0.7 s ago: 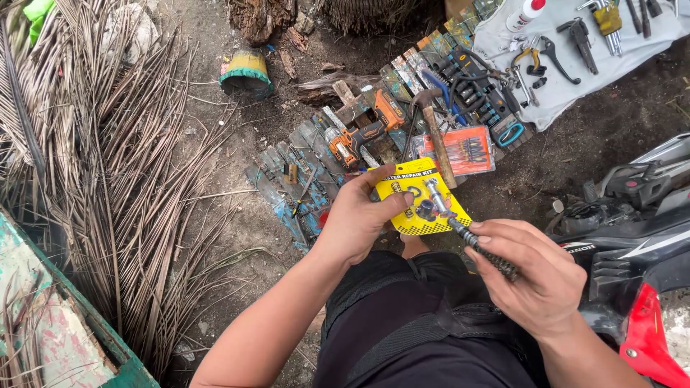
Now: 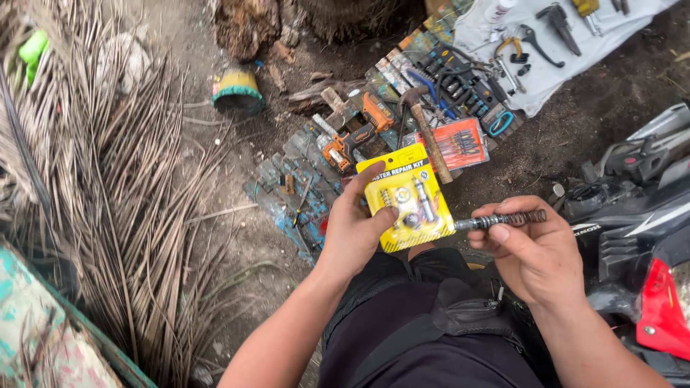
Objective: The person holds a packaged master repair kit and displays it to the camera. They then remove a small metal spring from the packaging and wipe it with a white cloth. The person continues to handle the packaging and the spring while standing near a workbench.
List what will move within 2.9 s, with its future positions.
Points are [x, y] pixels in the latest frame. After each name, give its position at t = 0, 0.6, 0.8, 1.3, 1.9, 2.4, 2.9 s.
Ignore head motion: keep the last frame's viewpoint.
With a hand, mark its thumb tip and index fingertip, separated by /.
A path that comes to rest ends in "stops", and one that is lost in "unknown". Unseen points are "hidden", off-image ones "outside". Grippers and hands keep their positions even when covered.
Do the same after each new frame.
yellow repair kit package: [406, 198] [488, 324] [515, 347] [502, 302] [489, 359] [460, 323] [370, 225]
metal piston with spring: [500, 220] [505, 352] outside outside outside outside [441, 331]
left hand: [393, 209]/[386, 170] [488, 334]/[499, 311] [513, 357]/[525, 337] [503, 302]/[512, 290] [486, 360]/[493, 343] [458, 326]/[462, 308] [363, 225]/[365, 215]
right hand: [494, 230]/[502, 212] [508, 367]/[512, 360] outside outside outside outside [438, 337]/[435, 332]

